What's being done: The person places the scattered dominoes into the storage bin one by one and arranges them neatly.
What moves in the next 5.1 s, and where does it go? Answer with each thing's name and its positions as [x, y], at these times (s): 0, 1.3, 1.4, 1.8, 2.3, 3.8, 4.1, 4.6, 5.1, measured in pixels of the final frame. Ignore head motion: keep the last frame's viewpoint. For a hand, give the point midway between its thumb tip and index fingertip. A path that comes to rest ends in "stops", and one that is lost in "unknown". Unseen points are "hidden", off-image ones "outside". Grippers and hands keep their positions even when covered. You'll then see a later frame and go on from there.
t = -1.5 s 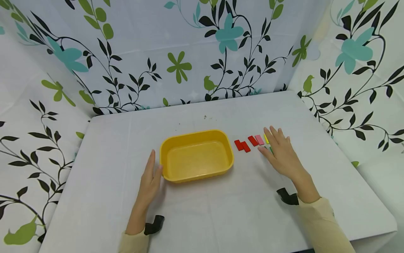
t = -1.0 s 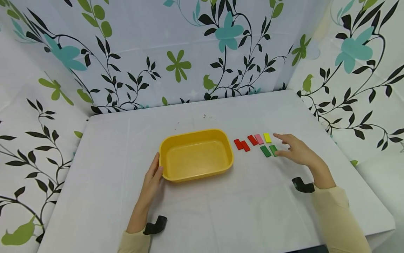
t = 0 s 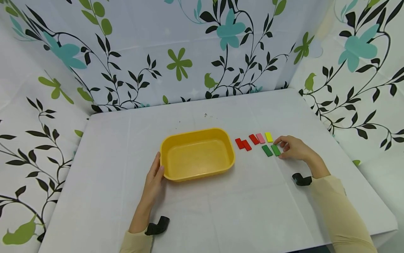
light green domino: [276, 150] [269, 137] [262, 134] [222, 135] [182, 147] [173, 163] stops
right hand: [272, 151] [266, 138] [260, 135] [219, 136] [181, 149] [171, 164] [171, 164] [177, 158] [227, 146]

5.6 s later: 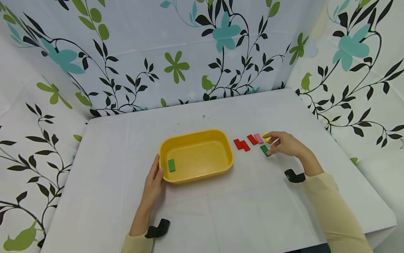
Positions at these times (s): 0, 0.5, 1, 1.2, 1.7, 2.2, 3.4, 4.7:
dark green domino: [265, 150] [265, 150] [265, 150] [265, 151] [263, 145] [228, 137] [176, 159] [177, 164]
right hand: [261, 145] [263, 151] [263, 151] [263, 152] [260, 146] [226, 138] [174, 160] [176, 165]

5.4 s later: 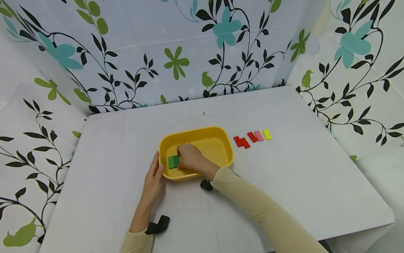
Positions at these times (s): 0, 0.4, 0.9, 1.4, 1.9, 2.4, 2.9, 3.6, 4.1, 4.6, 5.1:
yellow domino: [267, 134] [267, 134] [267, 134] [267, 134] [267, 134] [267, 134] [267, 134] [268, 134] [267, 134] [269, 128] [242, 125]
right hand: [176, 163] [176, 162] [176, 162] [175, 159] [196, 151] [257, 126] [266, 132] [263, 135] [263, 135] [264, 129] [239, 126]

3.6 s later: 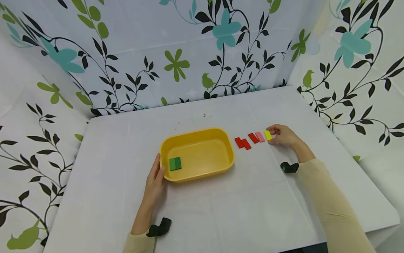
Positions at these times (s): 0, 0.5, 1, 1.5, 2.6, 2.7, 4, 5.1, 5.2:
yellow domino: [268, 135] [268, 135] [269, 129] [243, 126] [180, 154] [180, 154] [182, 161] stops
right hand: [264, 136] [264, 136] [265, 129] [240, 127] [177, 154] [177, 155] [180, 160] stops

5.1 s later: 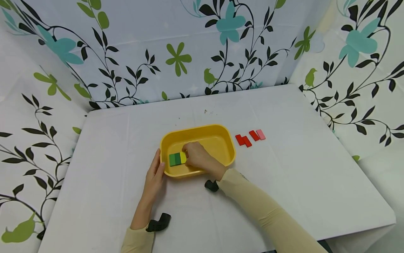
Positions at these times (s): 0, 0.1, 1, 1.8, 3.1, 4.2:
pink domino: [261, 134] [261, 134] [261, 134] hidden [261, 134] [263, 125]
right hand: [181, 157] [181, 157] [182, 156] [233, 132] [257, 134] [259, 125]

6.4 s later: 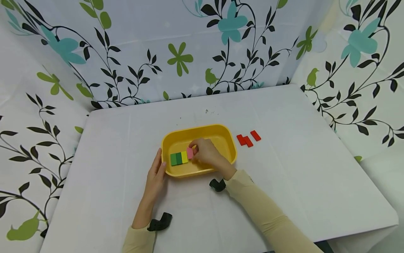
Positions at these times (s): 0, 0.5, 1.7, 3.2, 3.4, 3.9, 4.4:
right hand: [187, 154] [189, 156] [188, 156] [226, 131] [243, 125] [256, 131] [252, 135]

